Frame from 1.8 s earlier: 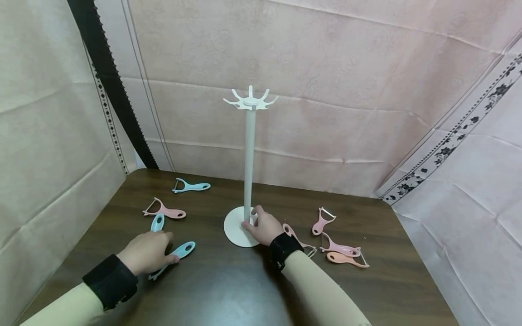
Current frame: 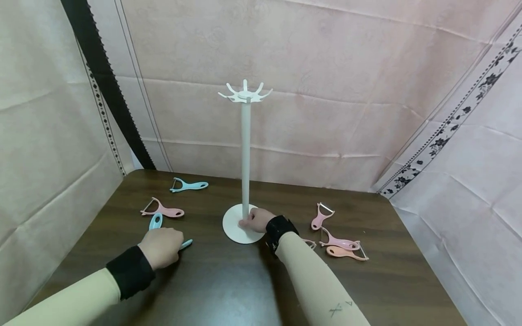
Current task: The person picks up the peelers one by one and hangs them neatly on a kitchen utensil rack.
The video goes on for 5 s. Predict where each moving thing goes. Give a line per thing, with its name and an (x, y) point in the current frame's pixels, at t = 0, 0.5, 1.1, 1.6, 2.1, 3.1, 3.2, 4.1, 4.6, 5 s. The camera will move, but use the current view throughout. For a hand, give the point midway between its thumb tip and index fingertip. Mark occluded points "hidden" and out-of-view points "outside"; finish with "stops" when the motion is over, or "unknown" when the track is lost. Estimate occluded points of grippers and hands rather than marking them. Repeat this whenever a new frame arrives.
light blue peeler: (184, 244) (183, 236) (181, 235) (185, 224) (195, 175) (232, 111) (235, 107) (246, 90) stops
left hand: (175, 252) (174, 245) (172, 244) (176, 233) (193, 182) (232, 117) (235, 113) (245, 100) (250, 104) (250, 105)

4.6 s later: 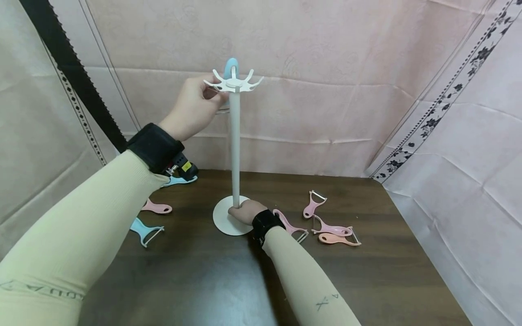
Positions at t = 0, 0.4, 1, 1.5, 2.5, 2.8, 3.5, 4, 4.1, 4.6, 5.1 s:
light blue peeler: (230, 80) (230, 79) (230, 80) (227, 97) (229, 102) stops
light blue peeler: (177, 180) (177, 180) (177, 180) (177, 180) (177, 180) (177, 180) (182, 179) (183, 178) (183, 179) (183, 186) (183, 191)
left hand: (228, 91) (227, 93) (228, 93) (226, 108) (173, 179) (174, 178) (177, 180) (177, 186) (177, 187) (172, 191) (173, 196)

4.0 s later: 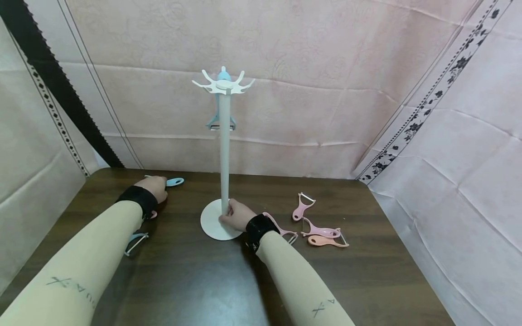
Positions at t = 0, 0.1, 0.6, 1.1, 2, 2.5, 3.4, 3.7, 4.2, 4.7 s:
light blue peeler: (170, 182) (170, 182) (171, 190) (170, 195) (175, 162) (187, 139) (197, 95) (198, 93) (202, 95) (206, 101)
left hand: (163, 189) (163, 190) (158, 193) (159, 200) (171, 168) (185, 143) (198, 104) (201, 102) (202, 104) (206, 113)

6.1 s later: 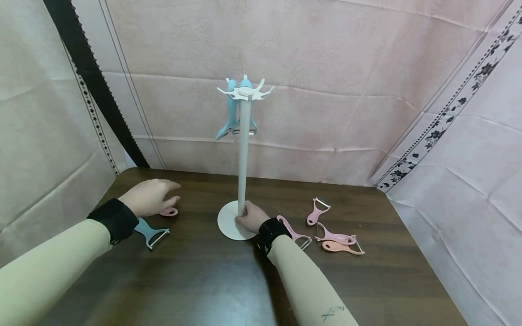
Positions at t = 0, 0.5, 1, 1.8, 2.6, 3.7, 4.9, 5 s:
pink peeler: (166, 212) (166, 212) (165, 210) (168, 206) (166, 203) (169, 174) (194, 114) (196, 111)
left hand: (176, 192) (157, 203) (158, 208) (157, 212) (155, 210) (163, 177) (189, 126) (190, 123)

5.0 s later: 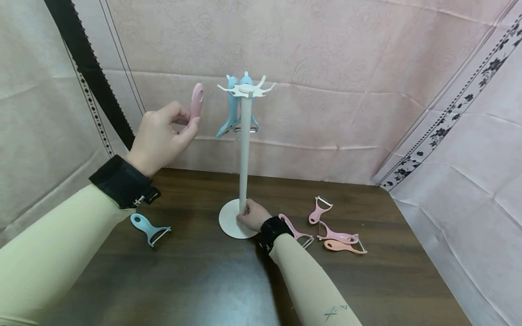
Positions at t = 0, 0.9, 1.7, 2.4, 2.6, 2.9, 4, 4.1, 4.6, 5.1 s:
pink peeler: (196, 109) (213, 105) (218, 108) (226, 117) stops
left hand: (191, 121) (209, 118) (214, 122) (193, 139) (179, 161) (158, 191) (144, 231) (144, 231) (147, 231) (152, 234)

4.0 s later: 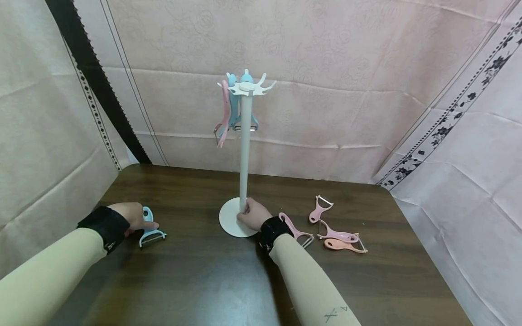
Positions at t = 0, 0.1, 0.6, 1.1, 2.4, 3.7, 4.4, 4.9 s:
light blue peeler: (149, 225) (149, 226) (151, 223) (158, 225) (180, 171) (202, 126) (223, 117) (228, 116)
left hand: (144, 229) (144, 229) (147, 230) (152, 232) (175, 174) (198, 133) (214, 122) (218, 122)

